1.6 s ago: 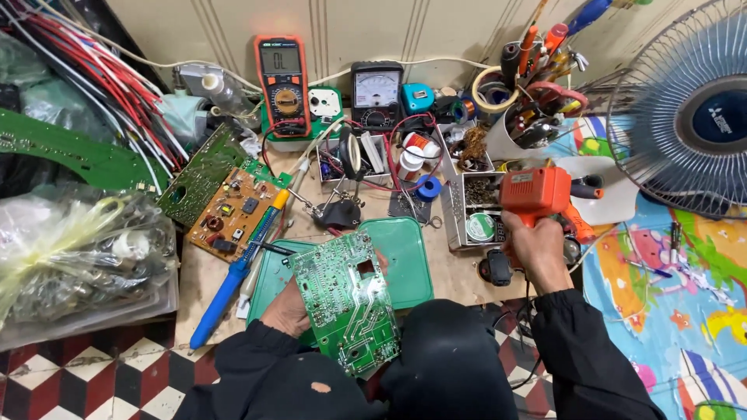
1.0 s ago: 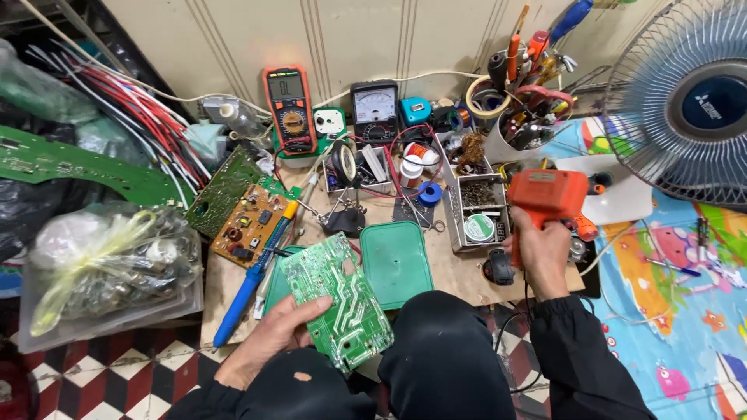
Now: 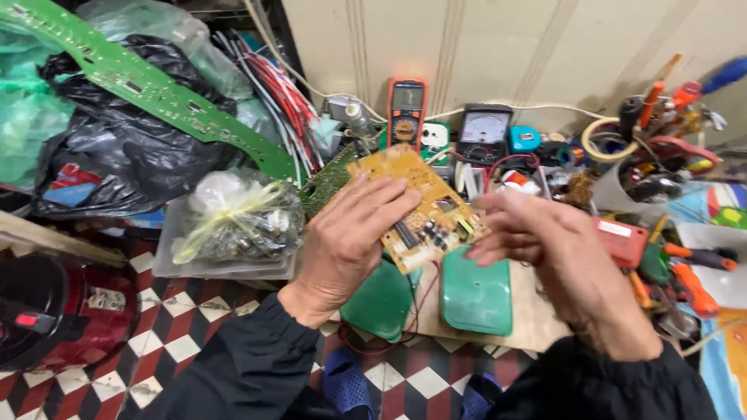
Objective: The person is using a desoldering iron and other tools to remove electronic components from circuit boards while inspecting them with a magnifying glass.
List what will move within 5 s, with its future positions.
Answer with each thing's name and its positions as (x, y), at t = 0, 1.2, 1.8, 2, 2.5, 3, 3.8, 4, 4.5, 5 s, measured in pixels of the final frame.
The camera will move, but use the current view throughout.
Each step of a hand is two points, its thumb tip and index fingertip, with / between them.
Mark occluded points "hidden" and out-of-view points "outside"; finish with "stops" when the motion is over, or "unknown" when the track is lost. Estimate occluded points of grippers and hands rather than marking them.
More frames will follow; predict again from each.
green and tan circuit board with square cutout: (414, 205) (390, 163) (389, 165) (390, 165) (388, 170) (393, 188) (400, 203) (392, 208) (380, 241) (343, 227)
left hand: (389, 228)/(413, 192) (356, 217)/(378, 139) (359, 215)/(375, 140) (356, 213)/(376, 141) (364, 215)/(371, 143) (355, 235)/(389, 162) (395, 216)/(402, 170) (377, 198)/(372, 154) (358, 198)/(351, 184) (333, 175)/(336, 179)
right hand: (513, 198)/(475, 209) (450, 203)/(436, 175) (450, 209)/(438, 177) (450, 209)/(438, 178) (445, 210)/(432, 182) (443, 206)/(432, 191) (485, 181)/(483, 160) (642, 166)/(614, 178) (521, 247)/(519, 240) (498, 220)/(499, 219)

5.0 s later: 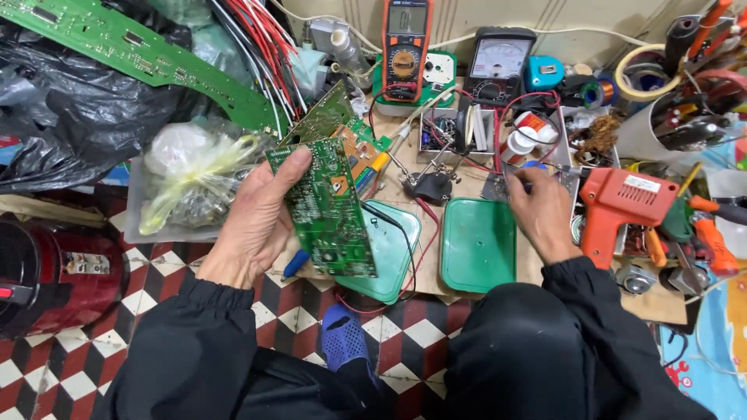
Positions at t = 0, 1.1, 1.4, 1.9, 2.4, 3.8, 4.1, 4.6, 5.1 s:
green and tan circuit board with square cutout: (326, 208) (307, 238) (297, 248) (320, 254) (414, 217) (367, 229) (363, 233) (364, 232) (377, 215)
thin looped metal wire tool: hidden (439, 234) (450, 225) (506, 173) (500, 112) (420, 292) (410, 287) (403, 288) (427, 281)
left hand: (308, 146)/(315, 145) (283, 187)/(310, 178) (298, 193)/(295, 171) (298, 155)/(350, 130) (402, 111)/(431, 106) (376, 91)/(392, 147) (370, 92)/(388, 146) (366, 95)/(383, 146) (342, 93)/(378, 140)
right hand: (508, 181)/(508, 179) (424, 266)/(422, 264) (424, 248)/(437, 244) (601, 193)/(593, 180) (567, 128)/(556, 117) (378, 265)/(375, 241) (371, 262)/(366, 241) (368, 268)/(356, 246) (383, 245)/(372, 214)

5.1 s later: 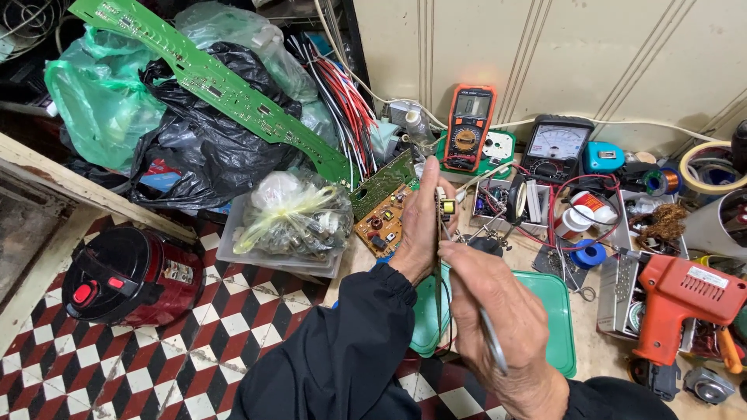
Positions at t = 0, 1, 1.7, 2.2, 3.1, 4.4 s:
green and tan circuit board with square cutout: (439, 262) (497, 256) (482, 331) (482, 356) stops
orange soldering gun: (686, 295) (686, 295) (686, 295) (686, 295) (686, 295) (706, 291)
thin looped metal wire tool: (482, 313) (628, 226) (546, 286) (533, 303) (536, 309) (541, 309)
left hand: (425, 164)/(447, 202) (497, 203)/(500, 203) (505, 297)/(484, 279) (500, 328)/(483, 303) (497, 335)/(486, 306) (488, 330)/(485, 303)
right hand: (449, 280)/(445, 253) (594, 210)/(574, 199) (519, 276)/(511, 275) (513, 297)/(507, 300) (512, 304)/(510, 315) (677, 315)/(686, 321)

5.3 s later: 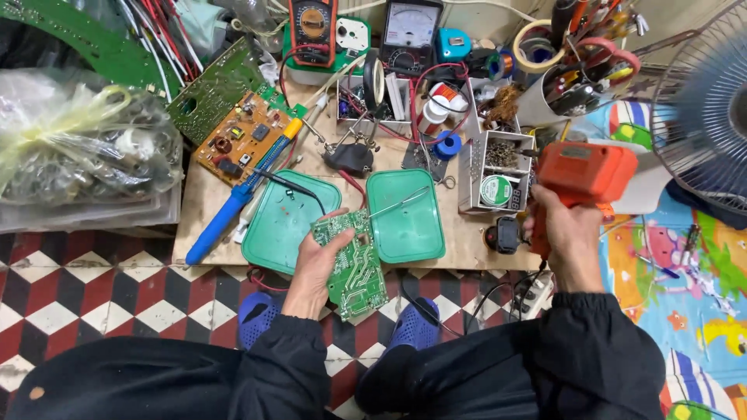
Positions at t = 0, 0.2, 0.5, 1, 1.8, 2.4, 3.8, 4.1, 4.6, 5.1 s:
orange soldering gun: (580, 177) (559, 169) (557, 169) (540, 209) (444, 266) (440, 263) (437, 262) stops
left hand: (361, 231)/(348, 210) (363, 231)/(351, 208) (353, 236)/(346, 211) (352, 234)/(348, 211) (354, 232)/(348, 209) (355, 233)/(349, 210) (358, 234)/(352, 211) (358, 234)/(353, 211) (363, 232)/(357, 213) (375, 224)/(359, 216)
right hand: (540, 184)/(542, 196) (525, 181)/(529, 191) (528, 184)/(533, 177) (505, 211)/(511, 208) (410, 287)/(430, 250) (408, 281)/(409, 275) (407, 282)/(409, 274) (408, 282)/(410, 274) (411, 279)/(412, 273) (403, 272)/(406, 287)

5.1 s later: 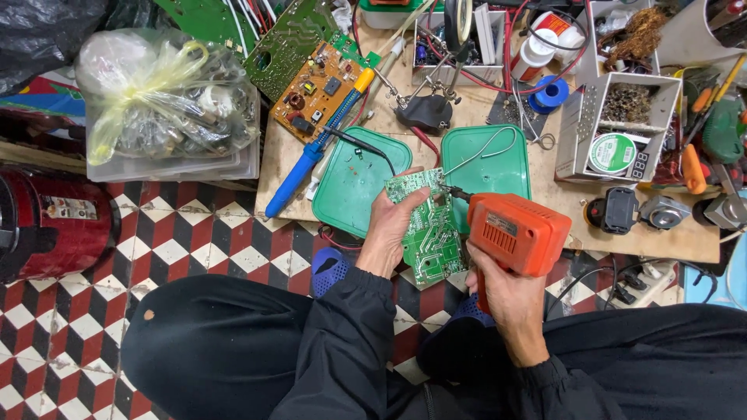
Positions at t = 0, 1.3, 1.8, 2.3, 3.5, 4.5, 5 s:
green and tan circuit board with square cutout: (427, 226) (429, 224) (428, 221) (430, 218) (435, 209) (404, 193) (400, 169)
orange soldering gun: (516, 234) (565, 231) (652, 147) (660, 106) (644, 128) stops
thin looped metal wire tool: (482, 152) (480, 150) (480, 145) (480, 143) hidden (519, 173) (516, 170)
left hand: (443, 187)/(426, 176) (425, 191)/(420, 172) (434, 184)/(418, 170) (430, 183)/(417, 166) (442, 216)/(444, 192) (472, 230)/(467, 230) (473, 235)/(452, 216)
right hand: (471, 243)/(472, 258) (526, 232)/(516, 233) (614, 137)/(582, 155) (610, 108)/(615, 149) (471, 159)/(473, 158) (502, 194)/(498, 227) (498, 194)/(499, 228)

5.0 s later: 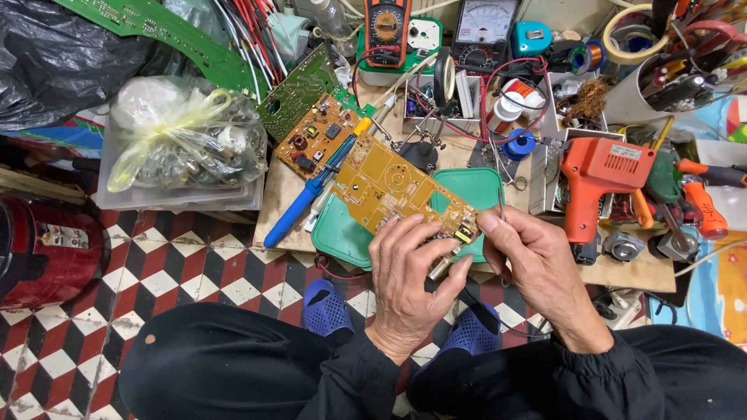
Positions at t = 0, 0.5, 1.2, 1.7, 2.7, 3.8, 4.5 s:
green and tan circuit board with square cutout: (403, 198) (405, 191) (414, 191) (416, 201) (409, 194) (413, 157) (442, 162)
thin looped metal wire tool: (502, 202) (479, 224) hidden hidden hidden (475, 210) (469, 234)
left hand: (467, 258)/(450, 240) (463, 245)/(446, 219) (456, 241)/(442, 219) (447, 233)/(443, 225) (444, 226)/(443, 224) (425, 207)/(420, 205) (425, 222)/(435, 202)
right hand: (488, 222)/(489, 253) (472, 228)/(458, 235) (469, 229)/(453, 231) (462, 232)/(452, 224) (459, 232)/(443, 221) (489, 223)/(471, 209) (483, 243)/(466, 242)

